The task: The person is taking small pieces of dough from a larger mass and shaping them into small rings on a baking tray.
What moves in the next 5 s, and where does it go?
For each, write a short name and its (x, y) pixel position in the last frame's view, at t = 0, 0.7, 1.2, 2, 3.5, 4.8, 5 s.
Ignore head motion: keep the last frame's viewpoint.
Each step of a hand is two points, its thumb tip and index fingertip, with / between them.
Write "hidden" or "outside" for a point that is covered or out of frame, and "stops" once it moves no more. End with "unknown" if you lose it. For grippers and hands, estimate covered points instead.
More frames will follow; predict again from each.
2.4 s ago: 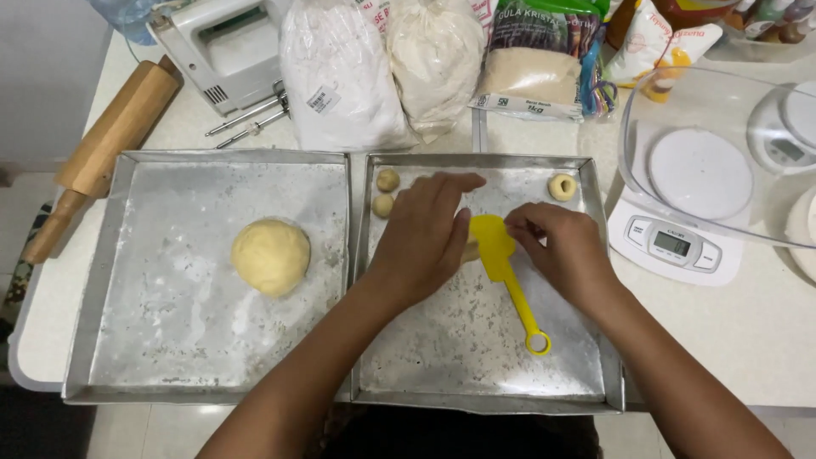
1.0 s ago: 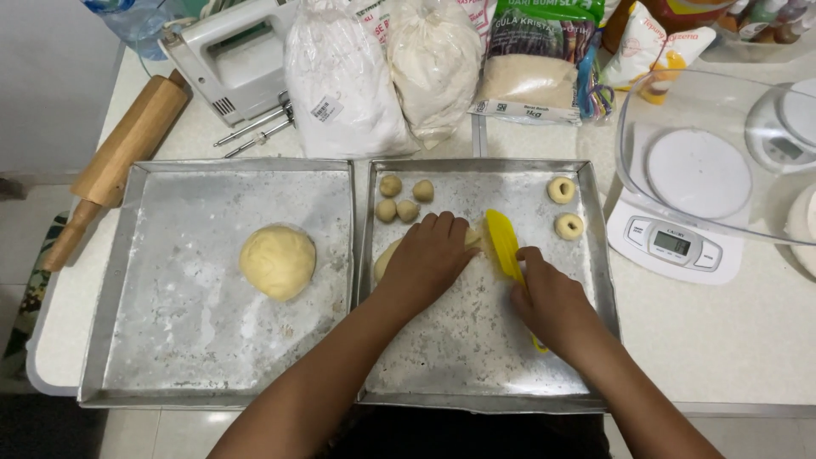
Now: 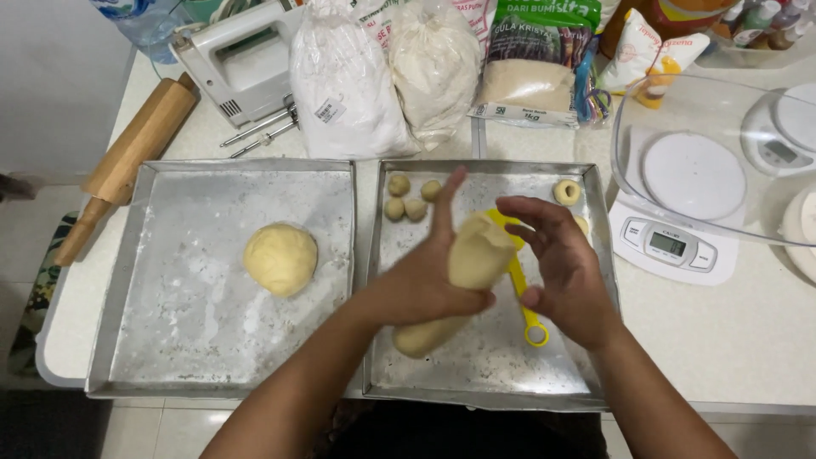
yellow plastic spatula: (516, 273) (516, 273) (516, 273) (516, 273) (516, 273) (524, 254) (526, 266)
long log of dough: (459, 283) (539, 292) (545, 323) (505, 309) (486, 278) (424, 283) (426, 284)
left hand: (488, 307)/(457, 179) (543, 366)/(534, 339) (533, 374)/(590, 387) (542, 349)/(523, 321) (501, 322)/(475, 270) (495, 260)/(487, 250) (493, 262)/(486, 256)
right hand: (499, 279)/(503, 208) (574, 165)/(588, 211) (609, 276)/(573, 252) (538, 257)/(507, 256) (486, 257)/(505, 246) (532, 282)/(533, 258) (536, 297)/(537, 274)

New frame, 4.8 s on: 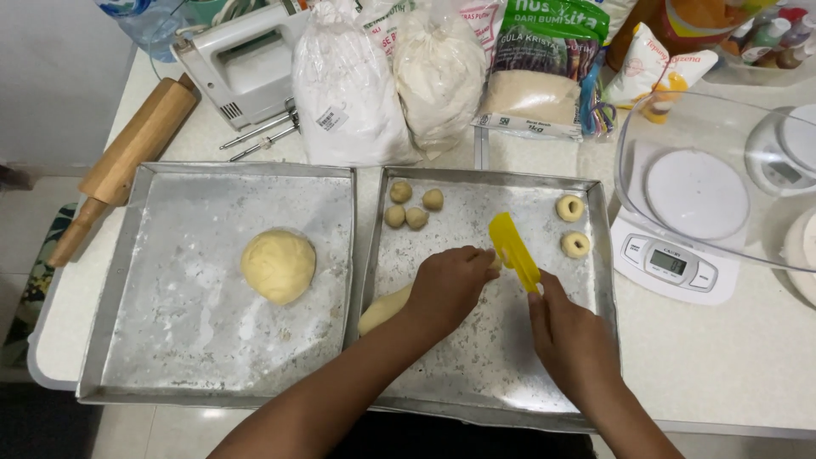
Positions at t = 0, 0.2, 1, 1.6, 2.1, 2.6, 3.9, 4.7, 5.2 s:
yellow plastic spatula: (527, 270) (529, 282) (525, 278) (542, 274) (542, 274) (529, 286) (505, 274) (503, 281) (527, 282)
right hand: (533, 299)/(535, 273) (537, 313)/(538, 289) (529, 307)/(527, 295) (547, 307)/(545, 288) (548, 307)/(546, 287) (537, 321)/(534, 296) (517, 308)/(506, 291) (527, 321)/(516, 311) (544, 324)/(539, 316)

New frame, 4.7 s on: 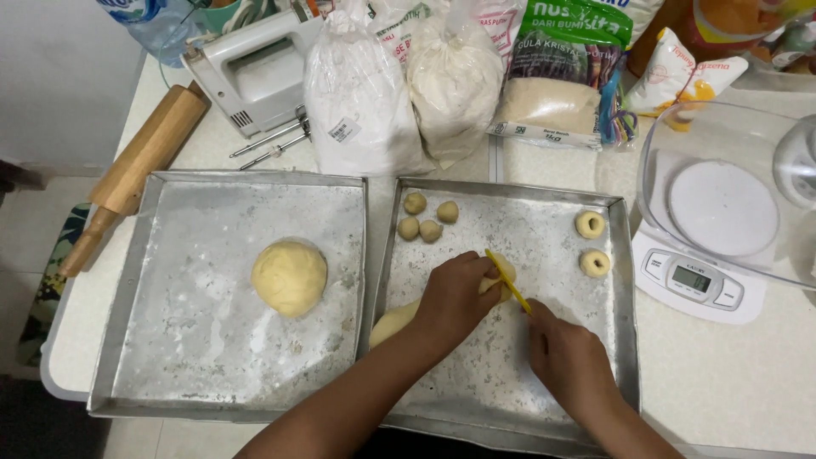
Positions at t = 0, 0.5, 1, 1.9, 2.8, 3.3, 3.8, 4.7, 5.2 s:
yellow plastic spatula: (516, 295) (541, 296) (547, 290) (556, 281) (802, 151) (590, 253) (543, 268) (546, 269) (560, 257)
small oblong dough piece: (507, 270) hidden hidden hidden (752, 183) (727, 202) stops
left hand: (500, 286)/(493, 282) (497, 286)/(494, 277) (499, 288)/(490, 278) (492, 287)/(489, 275) (496, 288)/(492, 268) (508, 305)/(488, 280) (503, 281)/(486, 274) (500, 280)/(501, 268) (487, 299)/(499, 276)
right hand: (539, 333)/(528, 321) (556, 336)/(552, 327) (559, 319)/(556, 310) (562, 320)/(562, 303) (749, 184)/(759, 181) (571, 288)/(570, 273) (532, 306)/(535, 287) (534, 305)/(536, 286) (561, 284)/(557, 271)

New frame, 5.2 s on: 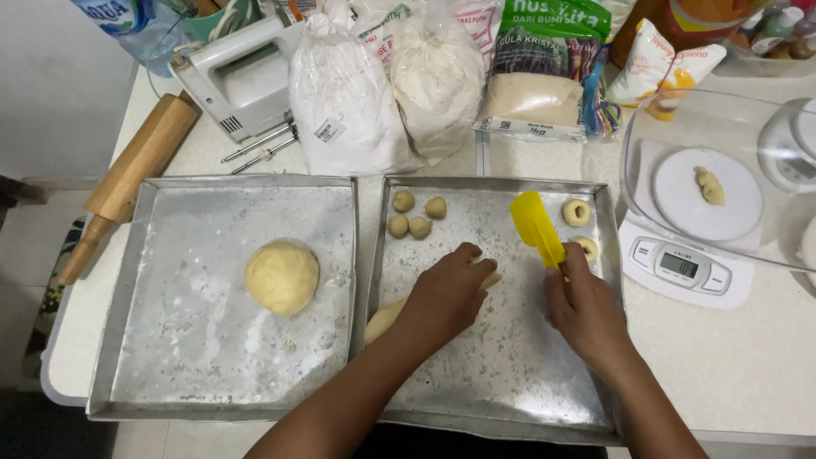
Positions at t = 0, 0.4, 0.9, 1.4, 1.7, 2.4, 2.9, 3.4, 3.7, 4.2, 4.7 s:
yellow plastic spatula: (549, 247) (526, 276) (510, 288) (508, 286) (512, 300) (507, 265) (776, 142) (768, 148) (533, 256) (527, 273) (545, 262)
small dough scrap: hidden hidden hidden hidden hidden hidden (740, 169) (727, 184) stops
left hand: (480, 292)/(491, 268) (482, 282)/(476, 289) (482, 280)/(474, 288) (481, 283)/(478, 283) (481, 282)/(475, 290) (486, 278)/(484, 269) (495, 278)/(488, 244) (497, 278)/(487, 252) (489, 290)/(477, 257) (481, 281)/(477, 261) (495, 280)/(485, 265)
right hand: (552, 273)/(548, 262) (529, 305)/(533, 287) (517, 312)/(523, 322) (524, 324)/(519, 315) (530, 344)/(528, 325) (512, 282)/(504, 253) (737, 167)/(742, 158) (757, 176)/(744, 166) (542, 270)/(527, 270) (542, 291)/(528, 283) (549, 282)/(547, 274)

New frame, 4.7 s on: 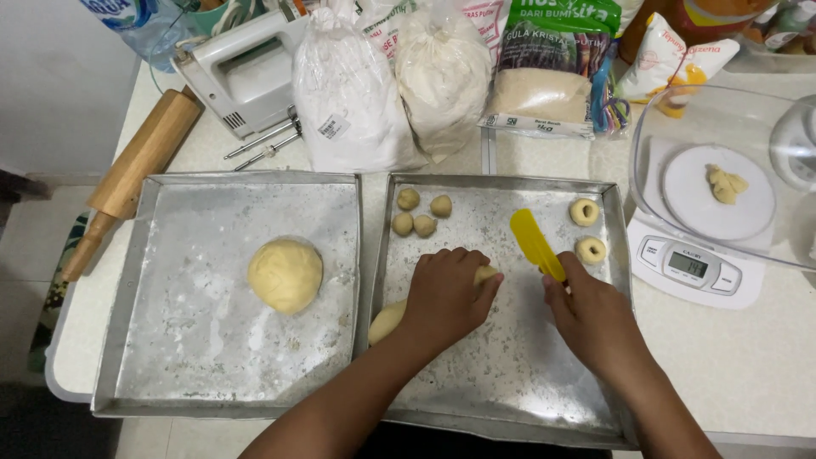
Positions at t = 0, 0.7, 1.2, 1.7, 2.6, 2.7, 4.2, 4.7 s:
yellow plastic spatula: (548, 261) (523, 280) (498, 263) (518, 288) (666, 211) (702, 192) (787, 159) (545, 290)
tiny dough scrap: hidden hidden hidden hidden (688, 247) (689, 246) hidden (743, 182)
right hand: (552, 282)/(550, 273) (531, 299)/(536, 296) (510, 277)/(501, 272) (534, 304)/(525, 300) (653, 230)/(662, 183) (684, 220)/(692, 171) (735, 187)/(732, 165) (552, 314)/(544, 262)

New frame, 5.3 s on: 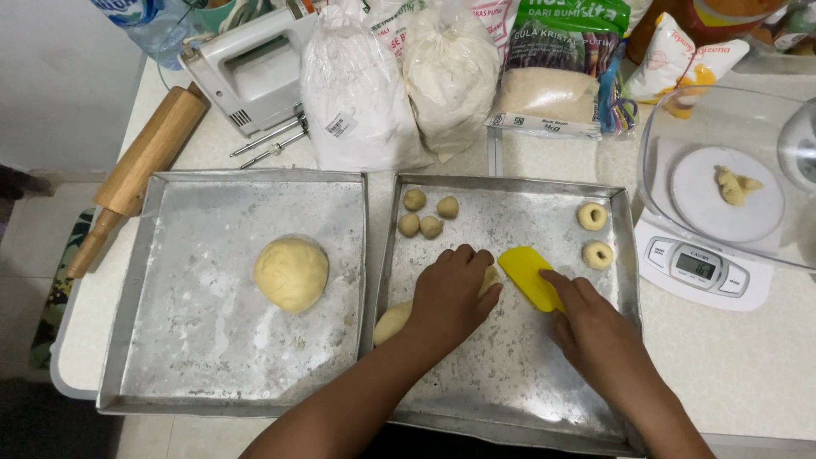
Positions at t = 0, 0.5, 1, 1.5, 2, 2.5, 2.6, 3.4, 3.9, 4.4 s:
yellow plastic spatula: (546, 296) (549, 289) (544, 292) (541, 288) (537, 289) (556, 277) (560, 280) (523, 294) (519, 291) (781, 146)
right hand: (557, 320)/(545, 274) (559, 314)/(548, 266) (553, 316)/(541, 267) (549, 315)/(540, 265) (544, 314)/(538, 262) (557, 302)/(554, 266) (556, 302)/(555, 275) (523, 311)/(524, 308) (520, 309)/(525, 309) (745, 170)/(751, 147)

